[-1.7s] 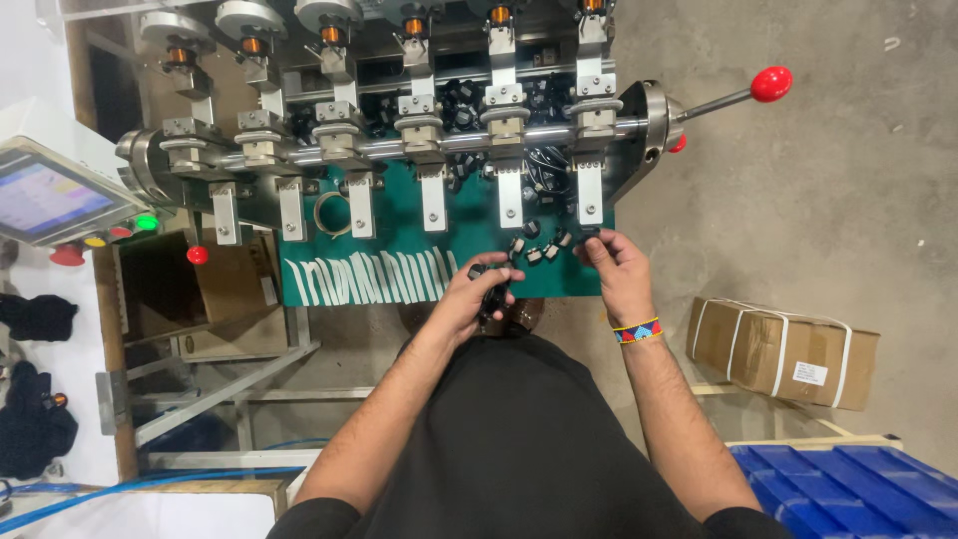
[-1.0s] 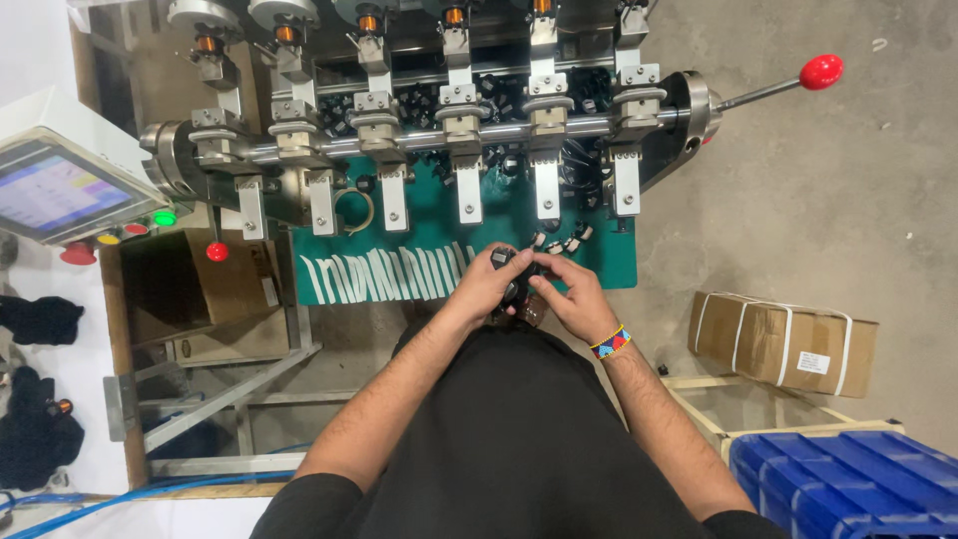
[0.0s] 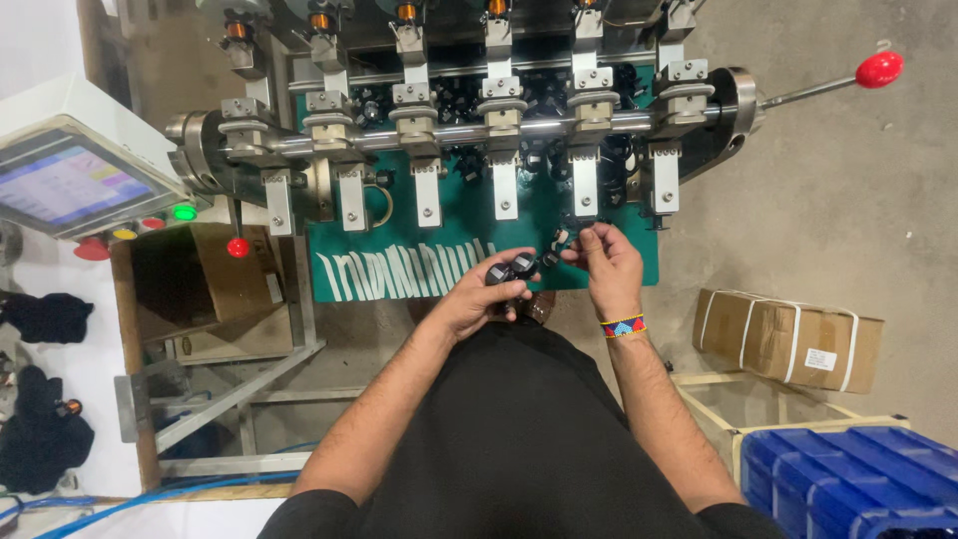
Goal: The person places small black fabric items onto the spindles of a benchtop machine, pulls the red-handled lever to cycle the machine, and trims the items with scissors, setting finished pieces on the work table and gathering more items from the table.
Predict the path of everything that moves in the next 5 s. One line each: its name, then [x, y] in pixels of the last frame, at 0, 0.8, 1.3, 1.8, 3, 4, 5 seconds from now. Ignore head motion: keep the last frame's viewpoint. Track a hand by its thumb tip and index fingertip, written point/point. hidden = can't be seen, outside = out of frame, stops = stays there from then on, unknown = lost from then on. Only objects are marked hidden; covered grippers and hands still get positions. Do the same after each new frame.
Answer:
small black bobbin: [524, 266] [514, 238] [518, 226] stops
small black bobbin: hidden [463, 266] [440, 268] [429, 264] [440, 237] [406, 15] [406, 15]
small black bobbin: hidden hidden hidden hidden [358, 278] [383, 249] [322, 26]
small black bobbin: hidden hidden hidden hidden hidden [321, 291] [315, 260]
left hand: [519, 285]/[527, 255] [497, 263]/[488, 248] [463, 273]/[459, 250] [452, 276]/[450, 248] [399, 283]/[395, 266] [363, 292]/[373, 272] [331, 285]/[314, 254]
right hand: [588, 232]/[583, 229] [528, 245]/[521, 239] [531, 226]/[522, 229] [469, 267]/[457, 267] [464, 239]/[454, 245] [414, 246]/[418, 247] [356, 260]/[355, 260]

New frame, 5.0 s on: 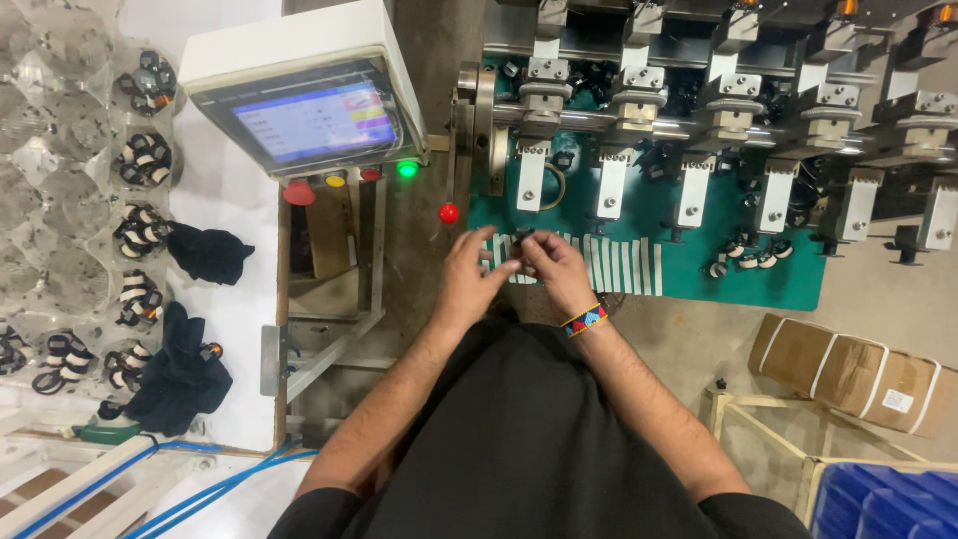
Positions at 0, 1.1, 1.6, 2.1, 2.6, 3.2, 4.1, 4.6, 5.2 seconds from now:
short lever with red ball knob: [449, 213] hidden [452, 212] [442, 210] [430, 209] stops
small black bobbin: [524, 240] hidden outside outside outside outside hidden hidden hidden
left hand: [510, 266]/[494, 231] [429, 180]/[443, 188] [380, 177]/[397, 160] [371, 174]/[389, 166] [528, 276]/[531, 291] [539, 297]/[535, 301] [533, 295]/[529, 296] [639, 285]/[633, 280] [682, 288]/[686, 271]

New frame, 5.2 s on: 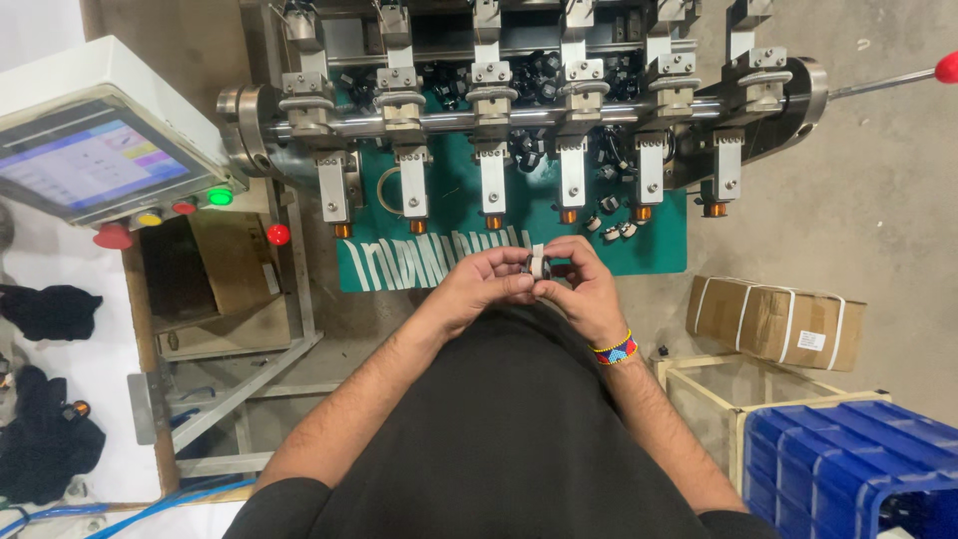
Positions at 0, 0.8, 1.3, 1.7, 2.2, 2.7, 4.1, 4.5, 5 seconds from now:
black coil wrapped in white tape: [539, 265] [520, 272] [498, 241] [503, 234] [472, 235] [437, 247] [395, 270] [390, 258] [385, 247]
left hand: [521, 276]/[533, 257] [510, 285]/[520, 258] [475, 238]/[498, 228] [493, 248]/[498, 226] [461, 240]/[463, 230] [435, 251]/[437, 241] [401, 268]/[410, 260] [393, 260]/[401, 251] [392, 254]/[393, 240]
right hand: [535, 286]/[544, 254] [543, 259]/[535, 269] [535, 252]/[533, 225] [523, 253]/[523, 252] [521, 266]/[513, 258] [480, 268]/[482, 264] [457, 276]/[441, 257] [442, 285]/[444, 283] [419, 298]/[428, 282]

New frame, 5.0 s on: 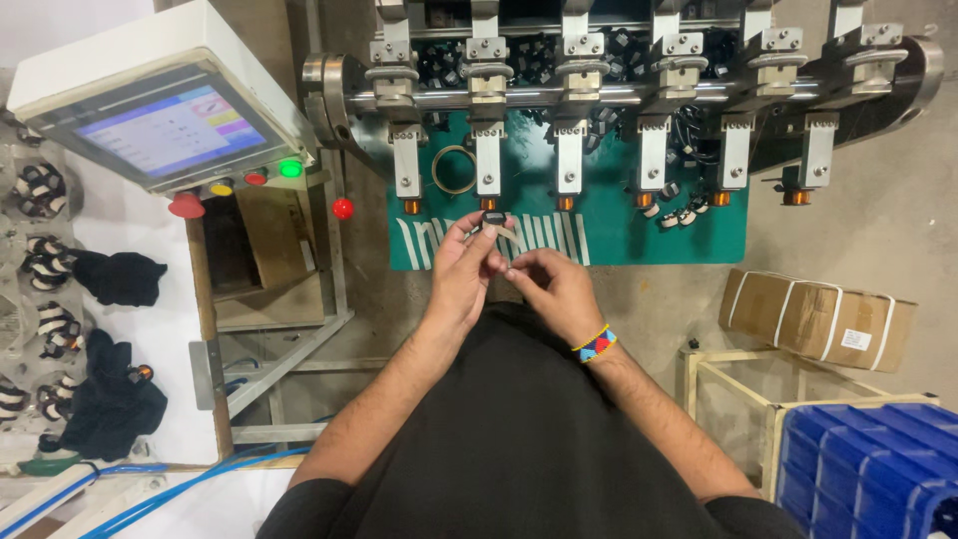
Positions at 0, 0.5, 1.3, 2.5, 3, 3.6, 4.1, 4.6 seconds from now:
black coil wrapped in white tape: [494, 222] [503, 235] [486, 278] [657, 216] hidden hidden hidden hidden
bunch of taped black coils: [677, 214] [677, 214] [677, 214] [677, 213] [677, 205] [677, 195] [443, 380] outside
left hand: [488, 230]/[486, 216] [488, 240]/[496, 231] [468, 284]/[477, 255] [526, 271]/[515, 254] [524, 299]/[501, 287] [505, 333]/[488, 332] [431, 426]/[419, 424] [277, 487]/[239, 483]
right hand: [513, 276]/[520, 260] [535, 241]/[537, 233] [495, 258]/[494, 239] [645, 226]/[664, 206] [650, 216]/[666, 179] [655, 196]/[670, 180] [444, 403]/[427, 383] [360, 528]/[323, 521]

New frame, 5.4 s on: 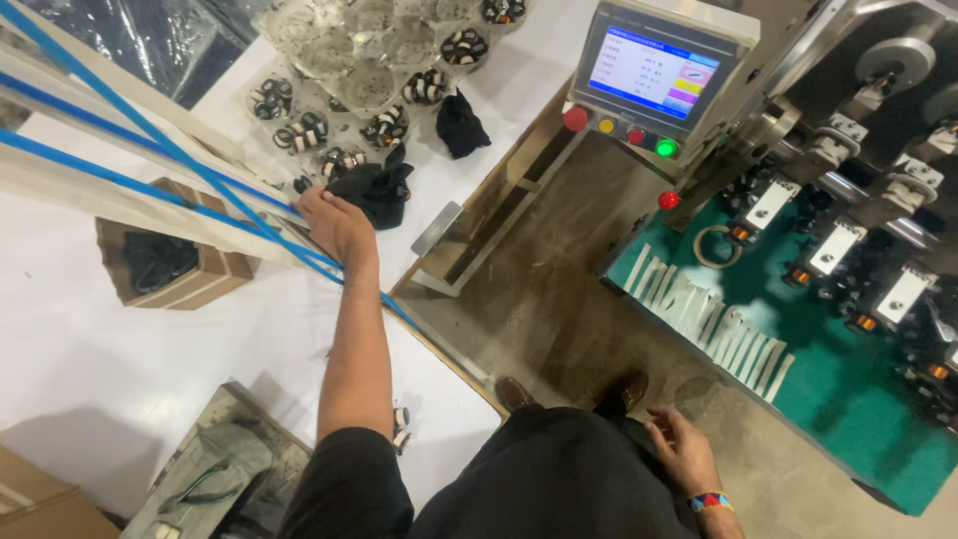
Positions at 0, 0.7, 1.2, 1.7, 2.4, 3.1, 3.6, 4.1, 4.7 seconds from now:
black cloth: [461, 126] [461, 126] [422, 111] [534, 246] [526, 182] [565, 219] [599, 129] [601, 154] [528, 193]
left hand: [325, 184]/[318, 178] [439, 124]/[410, 96] [402, 87]/[407, 104] [522, 231]/[531, 228] [569, 192]/[545, 172] [539, 177]/[549, 193] [604, 194]/[620, 142] [633, 199]/[613, 154] [518, 154]/[518, 167]
right hand: [647, 421]/[651, 406] [638, 375]/[638, 358] [625, 280]/[614, 268] [544, 198]/[530, 192] [571, 198]/[551, 191] [544, 218]/[533, 230] [611, 123]/[606, 77] [617, 72]/[585, 98] [553, 180]/[519, 198]

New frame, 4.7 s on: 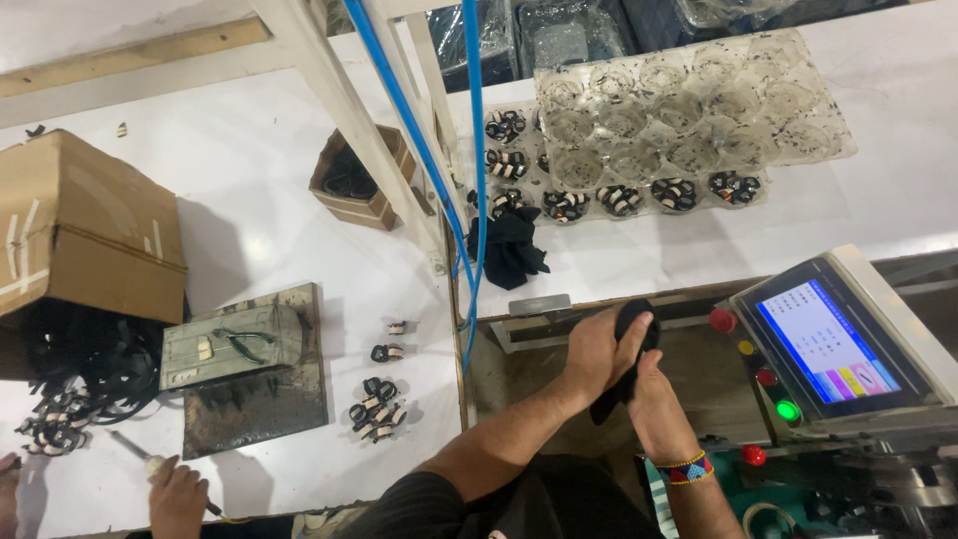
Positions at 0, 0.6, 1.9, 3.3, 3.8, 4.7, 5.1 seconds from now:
black cloth: [629, 344] [666, 347] [511, 259] hidden hidden hidden hidden
thin roll of masking tape: [771, 523] [771, 523] [771, 523] outside outside outside outside
left hand: [642, 317]/[635, 324] [665, 358]/[660, 329] unknown
right hand: [656, 356]/[618, 344] [644, 365]/[631, 356] outside outside outside outside outside

